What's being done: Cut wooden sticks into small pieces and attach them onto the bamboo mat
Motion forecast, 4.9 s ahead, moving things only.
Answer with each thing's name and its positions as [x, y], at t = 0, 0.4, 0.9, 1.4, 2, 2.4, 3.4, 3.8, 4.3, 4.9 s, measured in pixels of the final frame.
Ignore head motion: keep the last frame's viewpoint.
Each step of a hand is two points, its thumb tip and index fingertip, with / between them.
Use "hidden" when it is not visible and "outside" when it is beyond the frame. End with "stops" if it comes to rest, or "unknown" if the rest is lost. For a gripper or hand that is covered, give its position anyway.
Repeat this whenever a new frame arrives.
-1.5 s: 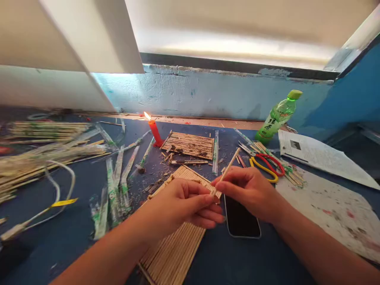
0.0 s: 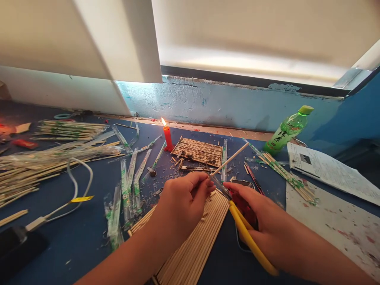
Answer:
long wooden stick: [229, 160] [232, 165] [232, 167] [231, 164] [228, 165] [229, 163] [229, 163] [229, 167] stops
left hand: [211, 183]/[215, 192] [217, 188]/[221, 196] [216, 191]/[223, 195] [216, 189]/[220, 194] [212, 173]/[218, 184] [217, 179]/[218, 187] [218, 179]/[218, 191] [221, 182]/[218, 194] [220, 183]/[221, 196] [218, 188]/[221, 198]
right hand: [232, 222]/[225, 186] [230, 220]/[221, 186] [229, 219]/[222, 185] [231, 217]/[221, 206] [236, 221]/[219, 200] [227, 222]/[217, 208] [227, 215]/[229, 215] [224, 219]/[215, 209] [227, 220]/[225, 220] [231, 220]/[229, 226]

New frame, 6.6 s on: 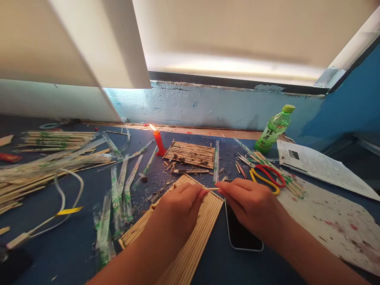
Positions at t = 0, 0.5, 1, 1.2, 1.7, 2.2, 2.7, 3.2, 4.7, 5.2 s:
long wooden stick: [215, 188] [222, 194] [218, 199] stops
short wooden stick piece: hidden [206, 199] [209, 208] [209, 210] [211, 210] [211, 209] [211, 209] hidden [215, 206] hidden
left hand: [202, 191]/[205, 200] [208, 182]/[212, 200] [215, 194]/[221, 220] [218, 199]/[220, 225] [218, 200]/[222, 223] [216, 198]/[221, 224] [218, 199]/[219, 224] [225, 199]/[219, 222] [216, 200]/[226, 220] [221, 203]/[218, 223]
right hand: [222, 192]/[215, 187] [230, 197]/[226, 199] [225, 202]/[219, 205] [224, 202]/[219, 205] [224, 202]/[220, 205] [225, 202]/[221, 204] [224, 202]/[220, 205] [224, 207]/[218, 200] [223, 203]/[221, 200] [224, 204]/[219, 197]

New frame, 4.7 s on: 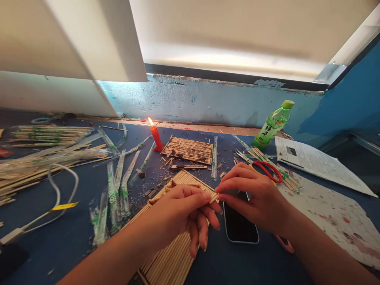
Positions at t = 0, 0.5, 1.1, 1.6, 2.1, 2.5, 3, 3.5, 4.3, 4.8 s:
red and yellow scissors: [262, 169] [262, 169] [257, 170] [255, 171] [226, 211] [224, 212] [223, 212] [224, 212] [228, 210] [227, 214]
long wooden stick: [216, 196] [217, 196] [217, 171] [200, 154] [216, 164] [219, 167] [219, 167] [215, 165] stops
left hand: [213, 195]/[222, 214] [218, 197]/[215, 218] [204, 185]/[207, 198] [188, 171]/[191, 185] [193, 182]/[200, 185] [195, 184]/[200, 194] [195, 184]/[200, 196] [194, 183]/[197, 201] [191, 176]/[198, 188] [204, 177]/[199, 196]
right hand: [220, 197]/[218, 195] [221, 198]/[216, 192] [254, 168]/[255, 163] [241, 178]/[237, 160] [222, 225]/[209, 183] [217, 228]/[202, 187] [216, 228]/[198, 190] [211, 223]/[208, 215] [214, 225]/[210, 212] [212, 217]/[219, 220]

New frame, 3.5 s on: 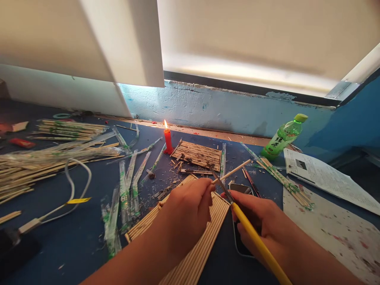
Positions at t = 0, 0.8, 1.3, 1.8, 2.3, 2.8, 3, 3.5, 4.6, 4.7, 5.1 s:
left hand: [209, 188]/[211, 207] [207, 182]/[214, 195] [220, 184]/[215, 203] [219, 184]/[219, 202] [225, 189]/[221, 202] [220, 193]/[222, 209] [222, 191]/[221, 205] [219, 190]/[217, 208] [218, 187]/[218, 203] stops
right hand: [225, 231]/[223, 223] [229, 234]/[225, 220] [226, 226]/[233, 230] [224, 225]/[218, 212] [225, 230]/[213, 200] [222, 230]/[210, 213] [222, 228]/[218, 223] [223, 228]/[225, 225] stops

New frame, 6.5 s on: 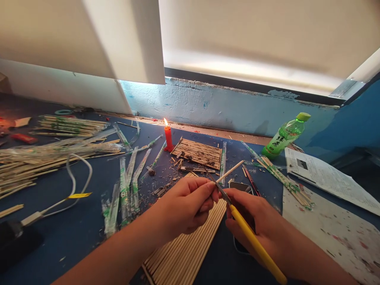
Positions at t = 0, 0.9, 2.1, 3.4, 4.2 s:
red and yellow scissors: [241, 222] [253, 209] [274, 178] stops
long wooden stick: [229, 172] [225, 162] [236, 185] [226, 200] [247, 190]
left hand: [216, 183]/[216, 200] [215, 179]/[212, 193] [217, 191]/[213, 208] [222, 191]/[208, 205] [215, 213]/[212, 215]
right hand: [224, 223]/[222, 220] [235, 207]/[226, 193] [240, 188]/[238, 197] [222, 206]/[220, 208] [247, 229]/[248, 196]

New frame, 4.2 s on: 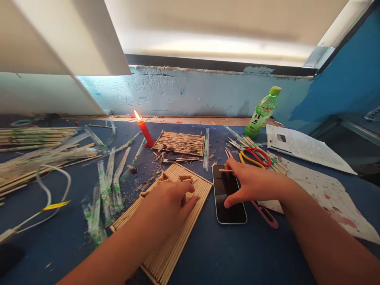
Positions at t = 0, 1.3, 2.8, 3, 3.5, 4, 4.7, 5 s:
long wooden stick: [226, 170] [227, 156] [227, 162] [227, 161] [222, 156] [215, 178] [208, 187] [207, 186]
short wooden stick piece: hidden [202, 195] [195, 181] [194, 179] [199, 183] [202, 189] [205, 193] [204, 192]
left hand: [195, 196]/[194, 198] [205, 192]/[200, 201] [202, 180]/[196, 185] [200, 180]/[195, 181] [207, 183]/[204, 184] [209, 186]/[202, 194] [211, 188]/[210, 202] [213, 186]/[210, 197]
right hand: [225, 204]/[227, 176] [223, 161]/[226, 165] [223, 172]/[222, 167] [226, 179]/[222, 166] [225, 152]/[222, 154] [210, 183]/[212, 183] [207, 186]/[206, 186] [207, 185]/[207, 185]

